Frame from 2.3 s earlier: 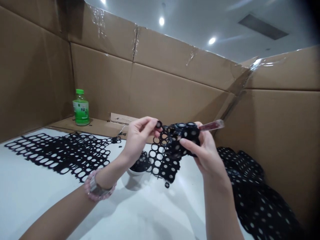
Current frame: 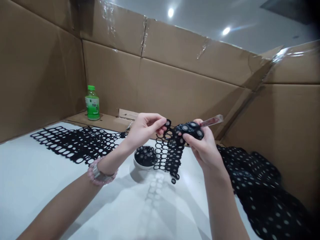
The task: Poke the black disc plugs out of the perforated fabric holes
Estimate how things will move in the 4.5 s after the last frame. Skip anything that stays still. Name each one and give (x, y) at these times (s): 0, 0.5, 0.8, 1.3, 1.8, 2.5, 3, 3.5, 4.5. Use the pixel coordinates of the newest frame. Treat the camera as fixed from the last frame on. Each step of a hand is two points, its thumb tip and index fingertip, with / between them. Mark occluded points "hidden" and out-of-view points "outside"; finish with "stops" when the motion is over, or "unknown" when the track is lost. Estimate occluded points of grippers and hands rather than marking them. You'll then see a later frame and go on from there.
black perforated sheet: (173, 147) (177, 152) (174, 148) (167, 155) (177, 155) (174, 158) (175, 158) (172, 167) (173, 165)
red pointed tool with clear sleeve: (207, 123) (222, 120) (213, 121) (204, 124) (210, 126) (219, 131) (229, 130) (214, 136) (195, 130)
left hand: (167, 118)/(166, 124) (152, 143)/(150, 144) (152, 137)/(151, 138) (174, 139)/(175, 134) (177, 139)/(177, 131) (179, 131)/(175, 137) (179, 131)/(179, 136) (179, 134)/(179, 139) (161, 138)/(161, 143)
right hand: (183, 134)/(197, 127) (194, 129)/(206, 124) (189, 131)/(200, 126) (179, 140)/(194, 128) (184, 133)/(197, 130) (184, 134)/(204, 132) (187, 132)/(209, 131) (179, 136)/(200, 135) (175, 139)/(190, 132)

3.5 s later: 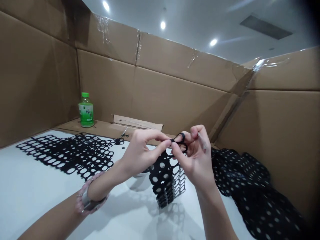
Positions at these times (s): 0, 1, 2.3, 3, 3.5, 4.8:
black perforated sheet: (165, 172) (167, 170) outside (66, 235) outside outside
red pointed tool with clear sleeve: (202, 141) (186, 135) (170, 231) (168, 214) outside outside
left hand: (171, 140)/(171, 144) (155, 143)/(155, 148) (45, 207)/(50, 189) (115, 229)/(127, 209) (113, 230)/(117, 225) (120, 217)/(108, 217)
right hand: (171, 141)/(189, 139) (168, 144)/(182, 137) (163, 210)/(150, 205) (158, 201)/(161, 198) (177, 223)/(180, 220) (151, 227)/outside

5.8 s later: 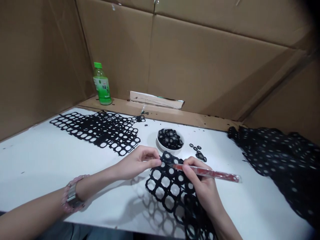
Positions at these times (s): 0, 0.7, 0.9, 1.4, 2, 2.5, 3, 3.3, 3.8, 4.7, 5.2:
black perforated sheet: (175, 192) (169, 190) (165, 189) (171, 193) (173, 189) (162, 187) (170, 190) (171, 188) (170, 188) (169, 184) (169, 188)
red pointed tool with clear sleeve: (206, 173) (199, 182) (195, 188) (197, 169) (203, 175) (194, 192) (198, 172) (199, 175) (201, 175) (200, 172) (201, 177)
left hand: (164, 162)/(157, 166) (160, 162)/(156, 168) (158, 161)/(154, 167) (161, 161)/(160, 163) (160, 160)/(151, 167) (158, 162)/(155, 167) (156, 152)/(152, 156) (161, 165)/(153, 166) (159, 165)/(153, 168) (155, 152)/(150, 154) (160, 167)/(155, 164)
right hand: (183, 163)/(186, 175) (172, 166)/(175, 177) (170, 165)/(172, 176) (174, 162)/(177, 174) (179, 164)/(183, 176) (169, 166)/(170, 177) (176, 164)/(182, 177) (175, 165)/(181, 178) (176, 166)/(181, 179) (176, 163)/(181, 177) (175, 166)/(181, 180)

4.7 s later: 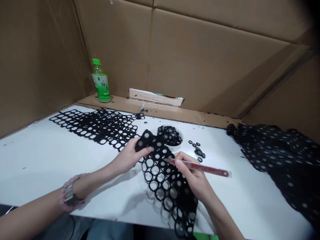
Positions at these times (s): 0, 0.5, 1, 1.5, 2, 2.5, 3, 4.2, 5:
black perforated sheet: (167, 179) (167, 183) (167, 184) (159, 185) (165, 181) (167, 185) (159, 183) (162, 184) (163, 182)
red pointed tool with clear sleeve: (198, 167) (199, 171) (200, 174) (180, 194) (201, 174) (199, 177) (189, 189) (203, 178) (203, 179)
left hand: (154, 148)/(149, 151) (159, 162)/(154, 160) (159, 161)/(154, 162) (156, 160)/(154, 162) (160, 163)/(158, 155) (158, 164)/(151, 164) (157, 161)/(144, 167) (161, 173)/(161, 166) (160, 163)/(150, 160)
right hand: (174, 159)/(179, 172) (174, 161)/(180, 175) (172, 163)/(180, 177) (164, 168)/(164, 176) (175, 164)/(182, 179) (171, 166)/(180, 179) (165, 167)/(170, 178) (175, 166)/(185, 181) (174, 165)/(185, 179)

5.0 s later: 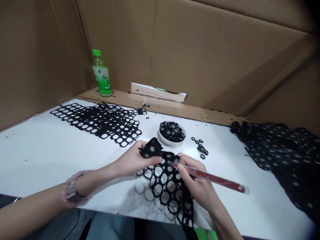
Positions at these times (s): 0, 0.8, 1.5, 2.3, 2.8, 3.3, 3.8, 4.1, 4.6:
black perforated sheet: (166, 178) (165, 171) (168, 180) (162, 167) (163, 174) (163, 173) (156, 172) (159, 166) (160, 172)
red pointed tool with clear sleeve: (209, 177) (207, 180) (207, 180) (210, 178) (210, 180) (209, 179) (188, 196) (208, 177) (210, 179)
left hand: (163, 159)/(152, 156) (161, 149)/(154, 152) (164, 164)/(156, 164) (161, 151)/(152, 147) (164, 162)/(161, 155) (164, 164)/(161, 155) (162, 163)/(158, 158) (162, 153)/(158, 147) (165, 166)/(162, 156)
right hand: (178, 162)/(189, 176) (181, 163)/(189, 179) (176, 165)/(185, 181) (178, 163)/(187, 178) (180, 165)/(189, 182) (176, 165)/(185, 180) (165, 166)/(169, 177) (177, 163)/(187, 179) (177, 168)/(189, 183)

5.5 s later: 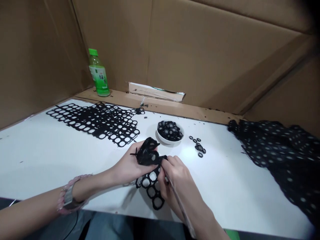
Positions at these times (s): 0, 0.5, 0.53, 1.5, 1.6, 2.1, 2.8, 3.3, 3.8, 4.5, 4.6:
black perforated sheet: (151, 170) (159, 168) (159, 170) (158, 187) (157, 187) (152, 183) (157, 179) (155, 182) (152, 178) (156, 180) (155, 182)
red pointed tool with clear sleeve: (180, 203) (209, 179) (210, 180) (209, 181) (208, 181) (200, 212) (219, 191) (215, 190) (211, 205) (222, 187) (216, 186)
left hand: (160, 163)/(156, 154) (161, 156)/(158, 148) (161, 157)/(160, 150) (167, 185)/(149, 175) (166, 183)/(151, 176) (162, 178)/(156, 178) (163, 169)/(162, 164) (165, 179)/(160, 177) (164, 176)/(160, 171) (166, 175)/(164, 170) (165, 173)/(165, 169)
right hand: (161, 170)/(161, 178) (179, 165)/(189, 181) (178, 165)/(189, 181) (179, 178)/(193, 190) (177, 177)/(190, 190) (168, 179)/(173, 193) (182, 174)/(194, 191) (178, 177)/(187, 195) (170, 177)/(180, 194) (181, 172)/(195, 189) (176, 175)/(193, 191)

